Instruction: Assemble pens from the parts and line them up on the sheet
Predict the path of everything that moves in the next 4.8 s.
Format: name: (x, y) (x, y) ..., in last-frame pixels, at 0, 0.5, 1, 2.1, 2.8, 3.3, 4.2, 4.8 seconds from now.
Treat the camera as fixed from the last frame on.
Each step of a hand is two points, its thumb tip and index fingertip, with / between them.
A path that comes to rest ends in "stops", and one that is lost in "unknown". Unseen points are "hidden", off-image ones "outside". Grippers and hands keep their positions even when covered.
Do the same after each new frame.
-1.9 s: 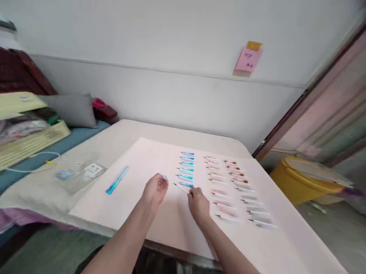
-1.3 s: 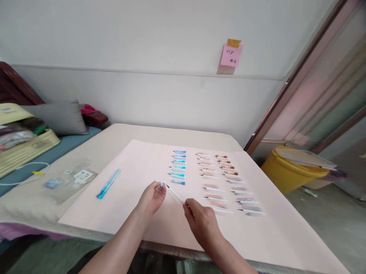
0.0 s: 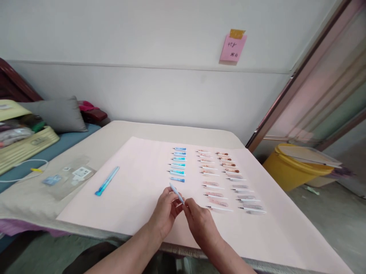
pale blue pen barrel: (176, 193) (174, 196) (152, 177) (164, 185) (170, 186) (172, 184) (172, 187) (177, 189)
pen ink refill: (183, 202) (183, 205) (160, 180) hidden hidden hidden hidden hidden
translucent blue pen cap: (178, 180) (178, 180) (176, 180) (178, 196) (181, 198) (182, 200) (186, 211) (188, 208)
left hand: (179, 196)/(178, 192) (177, 198)/(173, 194) (154, 178)/(151, 177) (168, 185)/(165, 183) (173, 187)/(173, 185) (173, 188)/(174, 186) (174, 184)/(177, 188) (180, 190)/(184, 192)
right hand: (187, 205)/(185, 210) (183, 205)/(184, 207) (183, 185)/(181, 182) (185, 201)/(183, 203) (186, 202)/(183, 204) (183, 204)/(184, 205) (182, 200)/(182, 209) (185, 196)/(187, 209)

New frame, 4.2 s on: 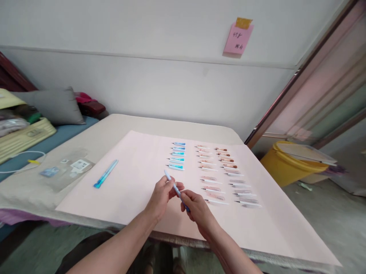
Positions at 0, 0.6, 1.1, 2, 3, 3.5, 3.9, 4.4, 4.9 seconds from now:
pale blue pen barrel: (171, 180) (175, 182) (173, 184) (173, 183) (176, 182) (177, 184) (174, 181) (170, 177) (142, 162)
translucent blue pen cap: (184, 203) (186, 201) (182, 191) (180, 191) (186, 201) (186, 203) (185, 210) (177, 198) (134, 183)
left hand: (173, 178)/(175, 181) (179, 184)/(182, 185) (177, 183)/(178, 188) (179, 183)/(179, 188) (181, 186)/(184, 187) (182, 186)/(186, 189) (176, 181)/(180, 183) (171, 179)/(173, 176) (142, 169)/(141, 166)
right hand: (181, 193)/(180, 202) (183, 190)/(185, 202) (182, 192)/(184, 199) (181, 191)/(181, 201) (184, 189)/(183, 201) (186, 191)/(182, 202) (188, 187)/(174, 196) (179, 197)/(176, 200) (178, 199)/(176, 198)

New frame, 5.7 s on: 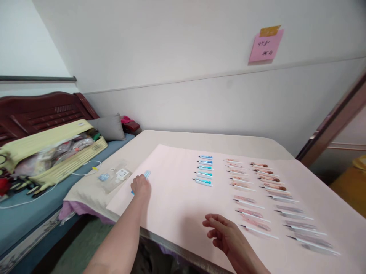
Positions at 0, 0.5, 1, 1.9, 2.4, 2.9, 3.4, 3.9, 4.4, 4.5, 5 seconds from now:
pale turquoise pen barrel: (203, 184) (203, 184) (203, 184) (198, 182) (198, 190) (189, 195) (183, 190) (181, 187) (188, 188) stops
pen ink refill: (201, 180) (201, 180) (201, 180) (201, 180) (201, 180) (201, 180) (203, 181) (195, 186) (204, 202) (204, 204) (206, 206)
left hand: (145, 180)/(145, 180) (165, 180)/(165, 177) (193, 187)/(193, 193) (193, 194)/(190, 192) (196, 199)/(193, 198) (192, 195)/(191, 195) (185, 187)/(184, 187) (183, 186)/(181, 185) (188, 187)/(186, 185) (188, 187)/(186, 185) (189, 184)/(189, 184)
right hand: (208, 217)/(207, 218) (207, 215)/(207, 216) (208, 214)/(208, 215) (204, 186)/(202, 184) (206, 193)/(205, 194) (199, 200)/(197, 200) (215, 189)/(212, 183) (203, 191)/(202, 192) (213, 211)/(213, 217) (213, 214)/(213, 219) (219, 215)/(218, 223)

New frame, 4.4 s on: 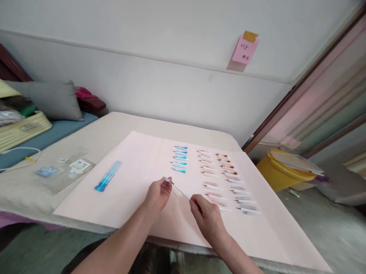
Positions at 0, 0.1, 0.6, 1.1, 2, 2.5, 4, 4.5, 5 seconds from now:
pale turquoise pen barrel: (167, 180) (167, 181) (171, 180) (172, 179) (179, 192) (158, 176) (172, 182) (175, 183) (177, 182)
pen ink refill: (181, 192) (181, 194) (184, 196) (184, 195) (188, 201) (171, 179) hidden hidden hidden
translucent turquoise pen cap: (180, 170) (180, 170) (180, 170) (180, 170) (180, 170) (180, 171) (182, 191) stops
left hand: (166, 178)/(164, 177) (166, 179)/(165, 177) (169, 176)/(168, 175) (171, 176)/(170, 175) (183, 188)/(180, 191) (162, 174)/(159, 174) (174, 179)/(173, 180) (177, 180)/(176, 183) (178, 180)/(179, 182)
right hand: (193, 201)/(191, 206) (193, 204)/(191, 208) (198, 204)/(196, 211) (196, 203)/(194, 209) (190, 202)/(190, 205) (187, 178)/(185, 175) (187, 195)/(186, 195) stops

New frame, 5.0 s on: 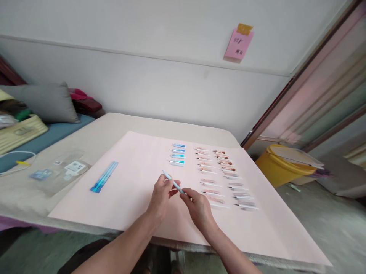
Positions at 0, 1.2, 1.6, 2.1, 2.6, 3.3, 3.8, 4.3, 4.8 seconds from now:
translucent turquoise pen cap: (181, 191) (181, 201) (181, 202) (180, 202) (181, 199) (177, 191) (180, 193) stops
left hand: (173, 178)/(174, 180) (171, 178)/(170, 174) (171, 178)/(169, 173) (174, 180)/(174, 181) (175, 181)/(175, 186) (168, 176)/(168, 176) (168, 176)/(169, 176) (169, 177)/(170, 177) (174, 180)/(175, 181)
right hand: (182, 194)/(180, 195) (179, 195)/(179, 205) (177, 196)/(179, 207) (178, 196)/(176, 203) (182, 190)/(178, 200) (181, 195)/(180, 192) stops

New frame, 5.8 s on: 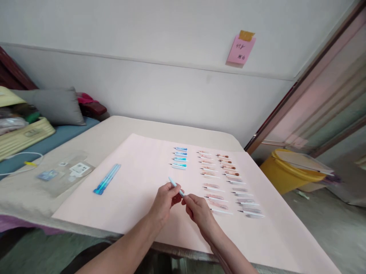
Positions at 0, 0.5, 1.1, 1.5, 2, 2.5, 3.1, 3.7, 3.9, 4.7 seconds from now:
pale turquoise pen barrel: (174, 185) (173, 186) (175, 186) (174, 186) (176, 185) (173, 183) (169, 180) stops
translucent turquoise pen cap: (183, 196) (182, 195) (188, 202) (182, 196) (188, 204) (188, 201) (185, 194) (181, 194) stops
left hand: (181, 185)/(182, 189) (177, 183)/(178, 189) (179, 184)/(181, 188) (177, 183)/(178, 189) (179, 184)/(182, 189) (176, 182)/(177, 187) (172, 179)/(173, 181) (171, 177)/(170, 181) (172, 178)/(172, 180) (173, 180)/(174, 180)
right hand: (186, 195)/(184, 207) (184, 196)/(184, 207) (186, 195)/(186, 205) (183, 196)/(183, 206) (186, 195)/(185, 205) (196, 189)/(184, 200) (192, 193)/(187, 193) (188, 203)/(185, 202) (187, 203)/(184, 202) (186, 206)/(184, 205)

